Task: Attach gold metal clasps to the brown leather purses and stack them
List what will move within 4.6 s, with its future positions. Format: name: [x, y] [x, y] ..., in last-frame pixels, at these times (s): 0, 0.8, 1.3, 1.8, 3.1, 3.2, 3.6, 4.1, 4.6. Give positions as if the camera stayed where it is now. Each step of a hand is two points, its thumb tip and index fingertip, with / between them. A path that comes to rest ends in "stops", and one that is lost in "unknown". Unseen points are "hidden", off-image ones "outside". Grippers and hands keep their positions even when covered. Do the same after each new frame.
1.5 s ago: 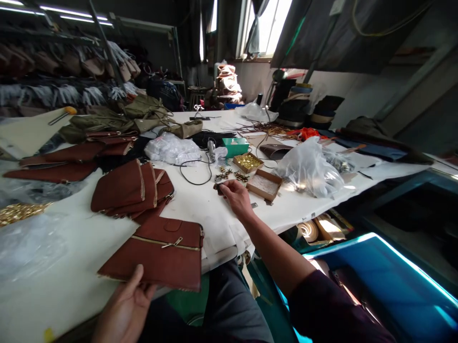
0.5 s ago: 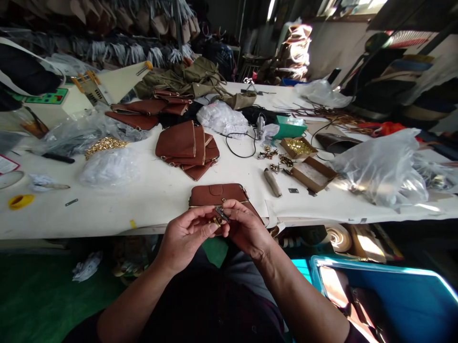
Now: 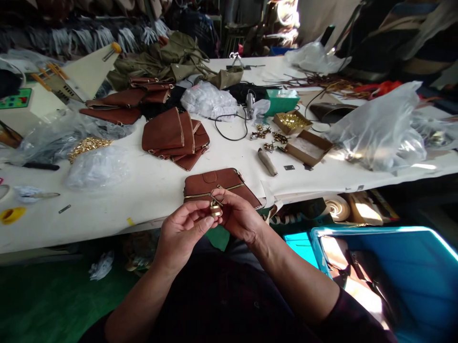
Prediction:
brown leather zip purse: [218, 186] [218, 186] [218, 186] [218, 186] [214, 203] [214, 203] [214, 204] [214, 206] [212, 215]
gold metal clasp: [215, 209] [205, 194] [206, 193] [216, 198] [215, 178] [215, 177] [214, 177] [215, 179] [224, 194]
left hand: [213, 218]/[210, 204] [203, 190]/[196, 184] [203, 192]/[197, 186] [209, 207]/[208, 202] [204, 182]/[201, 176] [204, 183]/[200, 176] [203, 180]/[205, 175] [204, 184]/[212, 183] [214, 201]/[227, 196]
right hand: [217, 199]/[212, 193] [218, 202]/[216, 193] [213, 203]/[216, 197] [215, 207]/[216, 203] [215, 178]/[217, 180] [215, 178]/[216, 181] [215, 178]/[217, 181] [216, 181]/[218, 185] [225, 195]/[229, 202]

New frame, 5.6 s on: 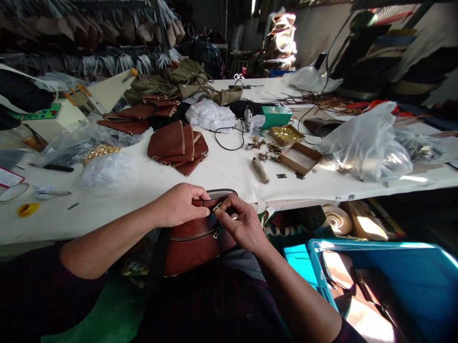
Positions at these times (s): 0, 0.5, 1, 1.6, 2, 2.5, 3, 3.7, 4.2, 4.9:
brown leather zip purse: [200, 236] [203, 241] [209, 233] [207, 230] [199, 224] [197, 231] [190, 233] [186, 215] [176, 182] [183, 220]
gold metal clasp: [217, 207] [218, 208] [220, 209] [212, 207] [206, 199] [204, 202] [193, 198] [194, 201] [180, 195] hidden
left hand: [212, 213]/[211, 209] [212, 212]/[212, 211] [213, 213]/[220, 214] [209, 208]/[213, 202] [202, 206]/[211, 198] [201, 206]/[211, 197] [191, 200]/[195, 194] [189, 198]/[197, 193] [167, 198]/[177, 186] [195, 281]/[198, 240]
right hand: [217, 210]/[220, 216] [217, 212]/[222, 216] [213, 213]/[224, 215] [226, 203]/[227, 202] [206, 204]/[213, 212] [206, 203]/[210, 216] [195, 203]/[201, 208] [198, 195]/[196, 192] [185, 200]/[191, 192] [197, 217]/[200, 221]

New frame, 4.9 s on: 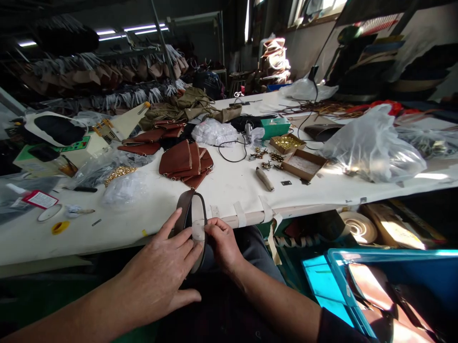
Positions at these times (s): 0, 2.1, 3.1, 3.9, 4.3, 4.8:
brown leather zip purse: [192, 229] [193, 219] stops
small metal backing plate: [286, 183] hidden [210, 217] [211, 217] [212, 218] [214, 221]
left hand: [205, 288]/[206, 248] [220, 252]/[219, 228] [219, 254]/[217, 225] [220, 253]/[218, 225] [219, 253]/[218, 226] [221, 257]/[219, 226]

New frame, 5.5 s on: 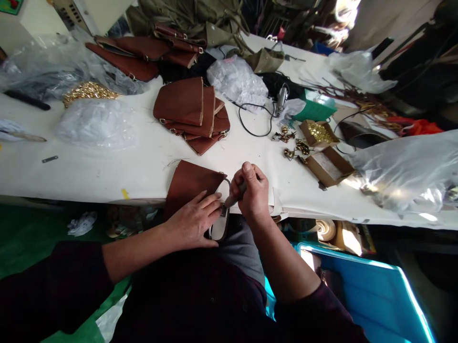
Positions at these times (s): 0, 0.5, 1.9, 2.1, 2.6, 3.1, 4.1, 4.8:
brown leather zip purse: [196, 196] [195, 194] [243, 231] [257, 239] [240, 219] [237, 226] [243, 230] [244, 230]
small metal backing plate: [223, 211] hidden [243, 210] [242, 223] [219, 211] [217, 211] hidden hidden
tape-wrapped hand tool: [238, 193] [222, 201] [270, 202] [267, 203] hidden hidden [223, 194] [233, 206]
left hand: [219, 243]/[223, 211] [218, 242]/[224, 208] [237, 242]/[230, 227] [236, 235]/[229, 224] [229, 237]/[225, 225] [232, 233]/[226, 224] [235, 220]/[228, 218] [232, 224]/[230, 221]
right hand: [246, 161]/[244, 178] [225, 181]/[230, 201] [264, 222]/[256, 217] [273, 228]/[268, 227] [227, 202]/[225, 202] [221, 200]/[221, 197] [227, 167]/[232, 187] [216, 192]/[223, 208]

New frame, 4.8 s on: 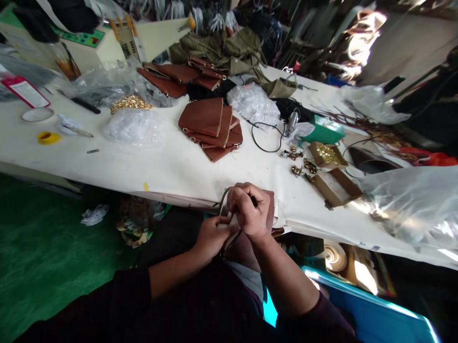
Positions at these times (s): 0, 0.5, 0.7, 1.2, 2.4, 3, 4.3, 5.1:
brown leather zip purse: [247, 233] [243, 225] [236, 229] [236, 252] [223, 203] [220, 209] [217, 199] [218, 198]
gold metal clasp: hidden hidden hidden [249, 226] [226, 176] hidden [222, 176] [220, 176]
tape-wrapped hand tool: [240, 208] [287, 191] [304, 186] [291, 173] [291, 173] [291, 173] [291, 173] [254, 156]
left hand: [237, 225]/[235, 224] [228, 229]/[235, 226] [223, 223]/[231, 232] [239, 213]/[237, 227] [223, 178]/[230, 167] [217, 197]/[229, 188] [218, 173]/[228, 165] [223, 183]/[223, 172]
right hand: [227, 190]/[232, 206] [338, 151]/[324, 173] [341, 152]/[328, 166] [249, 236]/[229, 208] [258, 198]/[264, 196] [220, 183]/[222, 190] [275, 175]/[280, 169] [269, 137]/[262, 140]

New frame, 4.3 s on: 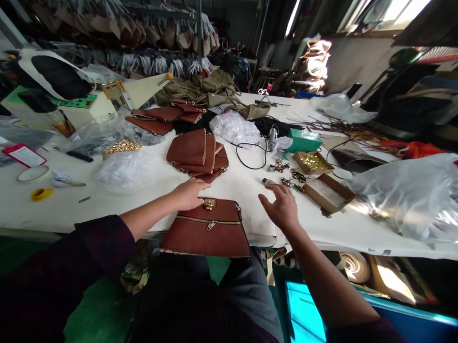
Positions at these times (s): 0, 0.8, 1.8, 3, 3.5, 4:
tape-wrapped hand tool: [272, 185] [238, 178] [217, 185] [260, 180] [265, 188] [265, 188]
left hand: [204, 202]/[214, 192] [213, 210]/[212, 198] [215, 209]/[212, 198] [212, 209]/[205, 188] [203, 209]/[199, 196] [203, 210]/[197, 196]
right hand: [261, 194]/[265, 187] [247, 160]/[242, 163] [218, 160]/[217, 169] [254, 158]/[252, 161] [279, 227]/[281, 224] unknown

